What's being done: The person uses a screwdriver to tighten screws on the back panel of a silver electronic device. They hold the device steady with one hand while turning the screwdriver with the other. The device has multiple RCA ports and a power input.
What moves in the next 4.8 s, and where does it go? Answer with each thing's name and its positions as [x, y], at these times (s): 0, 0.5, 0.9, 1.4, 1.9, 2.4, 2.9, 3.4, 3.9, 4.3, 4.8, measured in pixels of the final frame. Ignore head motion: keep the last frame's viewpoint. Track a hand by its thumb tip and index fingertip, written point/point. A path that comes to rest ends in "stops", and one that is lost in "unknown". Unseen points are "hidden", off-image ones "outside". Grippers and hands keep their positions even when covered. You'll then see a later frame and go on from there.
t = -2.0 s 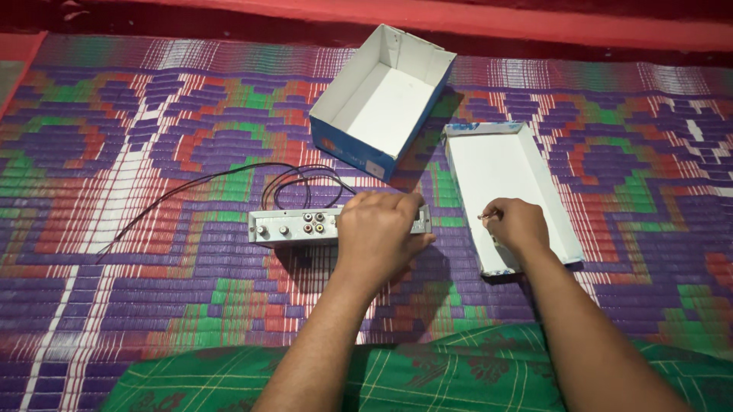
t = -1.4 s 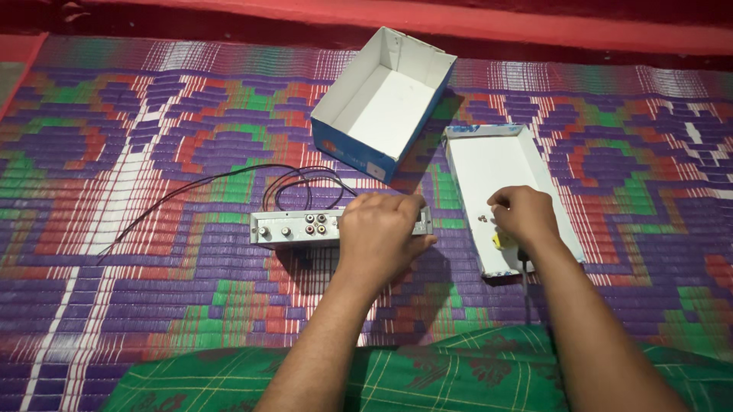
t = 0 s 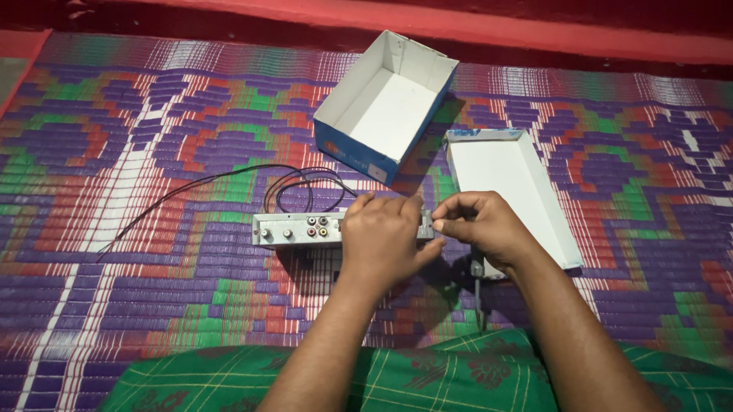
left hand: [440, 244]/[416, 198] [439, 244]/[419, 195] [422, 248]/[435, 222] [420, 237]/[434, 229] [420, 234]/[432, 227] [423, 236]/[432, 229] [421, 237]/[431, 230] [424, 236]/[429, 229] [425, 233]/[428, 229] [430, 238]/[426, 230] [417, 232]/[426, 223]

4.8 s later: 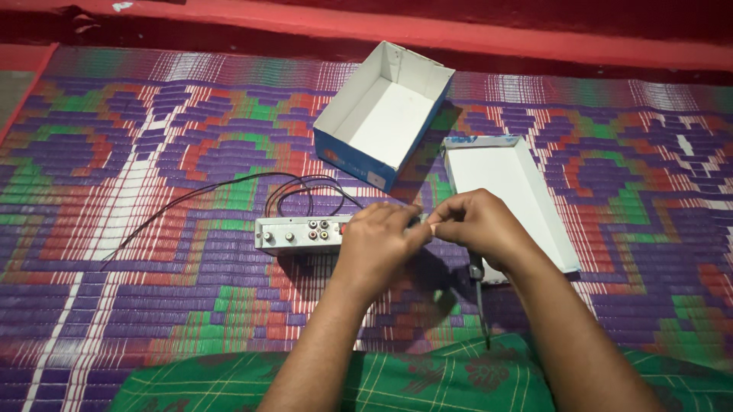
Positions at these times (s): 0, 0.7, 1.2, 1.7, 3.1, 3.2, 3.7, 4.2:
gray-handled screwdriver: [475, 271] [468, 275] [465, 272] [468, 273] [470, 265] [470, 258] [485, 240] [500, 221]
left hand: [416, 238]/[425, 228] [413, 238]/[415, 216] [412, 238]/[412, 221] [413, 235]/[417, 214] [425, 246]/[417, 209] [425, 247]/[419, 205] [423, 245]/[416, 203] [419, 239]/[414, 198]
right hand: [437, 233]/[434, 229] [434, 225]/[434, 228] [434, 225]/[437, 226] [435, 227]/[437, 226] [436, 225]/[435, 215] [449, 213]/[446, 206] [448, 238]/[443, 224] [517, 231]/[516, 217]

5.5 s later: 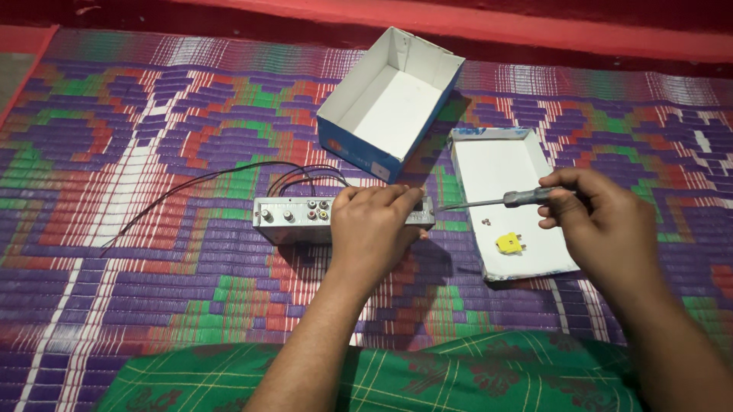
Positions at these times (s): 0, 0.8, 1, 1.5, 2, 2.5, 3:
gray-handled screwdriver: [515, 199] [507, 198] [500, 194] [494, 196] [492, 198] [499, 193] [500, 186]
right hand: [553, 190]/[544, 184] [532, 188]/[540, 177] [522, 182]/[543, 167] [509, 183]/[543, 191] [506, 185]/[531, 173] [535, 188]/[532, 163] [536, 167]/[538, 147]

